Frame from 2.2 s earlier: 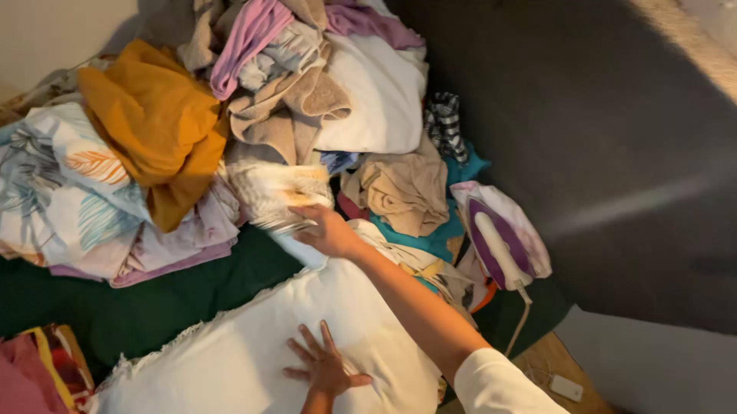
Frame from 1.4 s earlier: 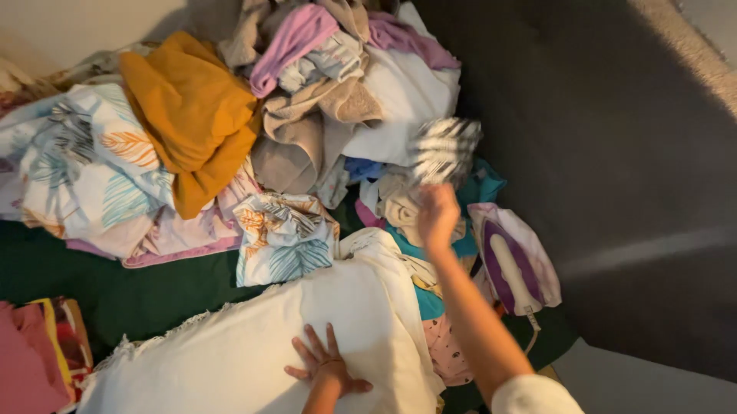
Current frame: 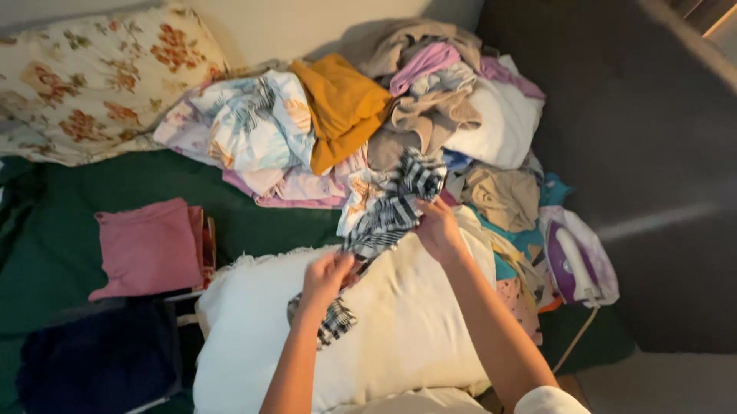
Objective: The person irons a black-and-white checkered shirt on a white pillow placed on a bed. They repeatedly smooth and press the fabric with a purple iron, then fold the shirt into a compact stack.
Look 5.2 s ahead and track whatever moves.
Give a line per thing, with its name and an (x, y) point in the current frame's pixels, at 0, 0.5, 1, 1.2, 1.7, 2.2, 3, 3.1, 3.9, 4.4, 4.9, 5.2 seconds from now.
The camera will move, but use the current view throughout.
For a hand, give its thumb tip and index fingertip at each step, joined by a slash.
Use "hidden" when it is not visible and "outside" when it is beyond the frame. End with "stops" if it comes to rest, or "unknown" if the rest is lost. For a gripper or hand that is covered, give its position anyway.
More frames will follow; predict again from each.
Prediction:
black-and-white checkered shirt: (378, 230) (418, 219) (436, 185) (404, 169) (413, 158) (412, 188) (402, 192) (399, 189) (352, 196) (358, 219) (356, 243) (352, 186)
left hand: (360, 258)/(350, 276) (403, 188)/(375, 121) (406, 125)/(396, 123) (384, 107)/(370, 92) (377, 97)/(350, 76) (361, 134)/(339, 126) (312, 146)/(333, 139) (315, 162)/(335, 129) (342, 143)/(343, 160) (356, 145)/(285, 119) (350, 132)/(315, 102) (353, 122)/(306, 94)
right hand: (416, 202)/(418, 186) (447, 147)/(449, 127) (470, 126)/(485, 87) (450, 143)/(469, 117) (506, 107)/(520, 87) (497, 93)/(492, 77) (457, 113)/(455, 101) (459, 116)/(456, 104) (330, 242)/(349, 145) (370, 159)/(361, 141) (336, 202)/(358, 131) (323, 198)/(337, 168)

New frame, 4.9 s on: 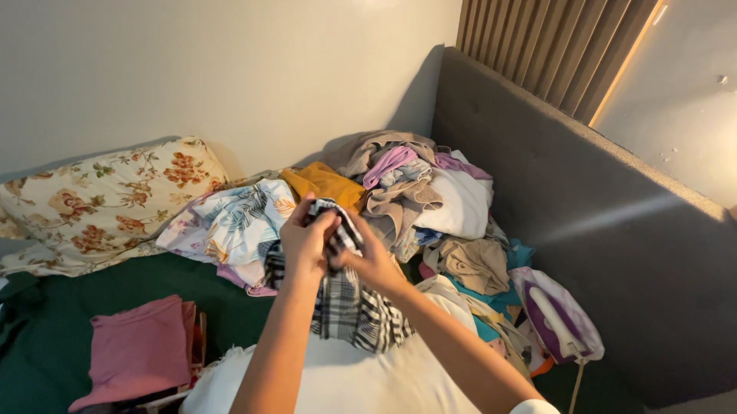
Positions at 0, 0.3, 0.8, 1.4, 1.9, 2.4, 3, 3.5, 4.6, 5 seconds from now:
black-and-white checkered shirt: (343, 290) (339, 250) (336, 282) (341, 285) (315, 268) (321, 247) (356, 306) (361, 349) (371, 372) (375, 373)
left hand: (334, 212)/(310, 195) (336, 205)/(303, 191) (322, 223)/(319, 190) (334, 220)/(332, 211) (271, 192)/(263, 204) (244, 211)/(236, 230) (272, 386)/(281, 358) outside (279, 390)/(279, 384) outside
right hand: (326, 259)/(340, 210) (318, 265)/(327, 241) (347, 221)/(334, 203) (364, 243)/(375, 207) (385, 255)/(387, 247) (401, 204)/(393, 194) (435, 309)/(419, 303) (461, 382)/(439, 369) (453, 327)/(462, 335) (461, 372)/(465, 372)

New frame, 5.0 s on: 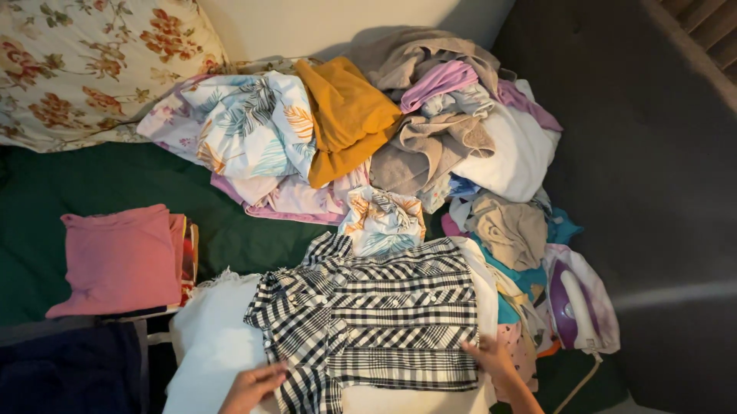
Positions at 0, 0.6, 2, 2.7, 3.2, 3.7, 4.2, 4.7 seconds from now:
purple and white iron: (572, 306) (572, 306) (572, 306) (551, 298) (422, 360) (375, 362) (463, 372) (351, 385)
left hand: (282, 379)/(285, 368) (265, 404)/(275, 403) (469, 350)/(472, 317) (451, 363)/(451, 332) outside/(399, 393) outside/(383, 399) outside/(380, 398) (329, 406)/(322, 386)
right hand: (464, 346)/(466, 342) (470, 356)/(476, 342) (546, 314)/(562, 291) (551, 315)/(565, 279) (421, 371)/(410, 350) (374, 367)/(364, 346) (467, 371)/(463, 343) (355, 392)/(344, 371)

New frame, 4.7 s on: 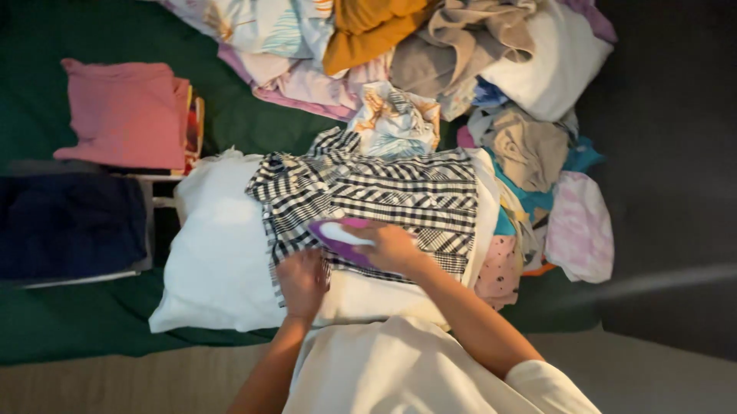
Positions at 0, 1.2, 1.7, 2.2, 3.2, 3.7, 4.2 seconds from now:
purple and white iron: (351, 241) (338, 241) (338, 241) (341, 239) (323, 273) (345, 284) (352, 284)
left hand: (324, 267)/(320, 249) (288, 233)/(277, 223) (290, 230)/(281, 219) (283, 223)/(271, 220) (310, 293)/(294, 276) (311, 298)/(293, 275) (317, 304)/(299, 279)
right hand: (354, 249)/(346, 231) (340, 246)/(329, 223) (341, 246)/(330, 223) (343, 245)/(334, 221) (319, 282)/(293, 261) (349, 282)/(324, 275) (353, 281)/(340, 273)

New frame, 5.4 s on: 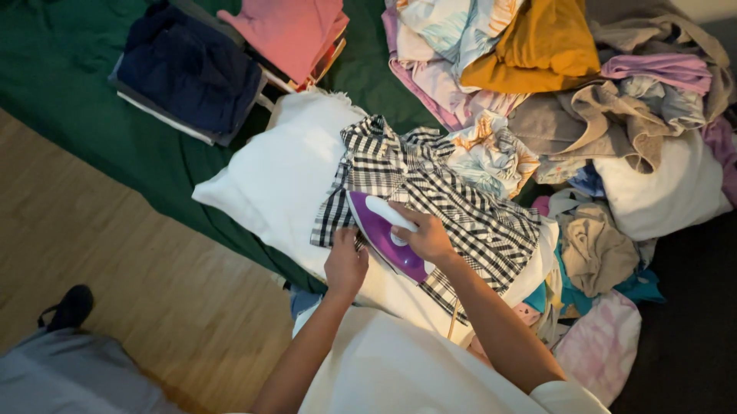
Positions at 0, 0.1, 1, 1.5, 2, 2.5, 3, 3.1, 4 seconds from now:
purple and white iron: (389, 232) (387, 229) (357, 225) (357, 227) (397, 225) (384, 209) (397, 211) (418, 227) (432, 226)
left hand: (363, 251)/(357, 232) (359, 258)/(359, 243) (322, 253)/(315, 245) (314, 252)/(310, 241) (315, 230)/(312, 222) (331, 213)/(330, 206) (325, 219)/(320, 215) (325, 220)/(321, 216) (318, 213)/(312, 209)
right hand: (389, 231)/(389, 207) (389, 230)/(388, 204) (353, 230)/(337, 203) (349, 235)/(333, 212) (394, 232)/(394, 201) (381, 208)/(383, 190) (397, 211)/(400, 186) (420, 230)/(425, 206) (432, 224)/(434, 204)

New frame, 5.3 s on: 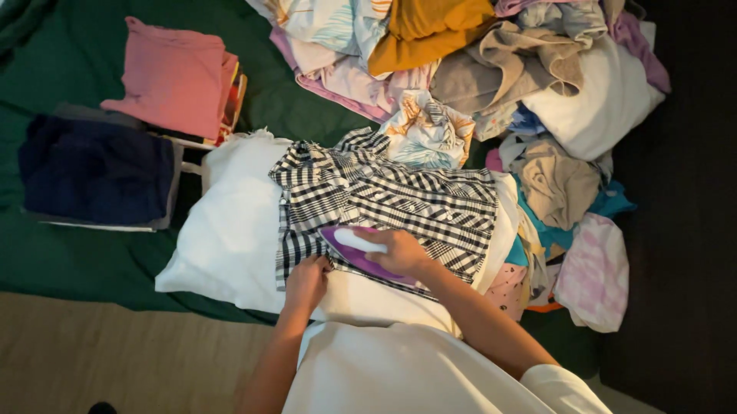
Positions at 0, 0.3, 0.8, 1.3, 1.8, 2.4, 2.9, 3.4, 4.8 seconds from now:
purple and white iron: (367, 250) (368, 265) (429, 274) (534, 296) (440, 266) (524, 273) (478, 258) (468, 247) (486, 271)
left hand: (324, 278)/(326, 272) (321, 282)/(326, 277) (323, 278)/(328, 277) (328, 279)/(326, 269) (401, 291)/(406, 278) (433, 298)/(446, 286) (416, 307)/(435, 296) (402, 314)/(416, 300) (408, 280)/(406, 281)
right hand: (368, 258)/(356, 236) (372, 269)/(355, 251) (437, 291)/(424, 270) (527, 296)/(520, 271) (450, 272)/(448, 242) (538, 281)/(549, 250) (484, 265)/(506, 241) (468, 250)/(491, 234) (484, 270)/(506, 249)

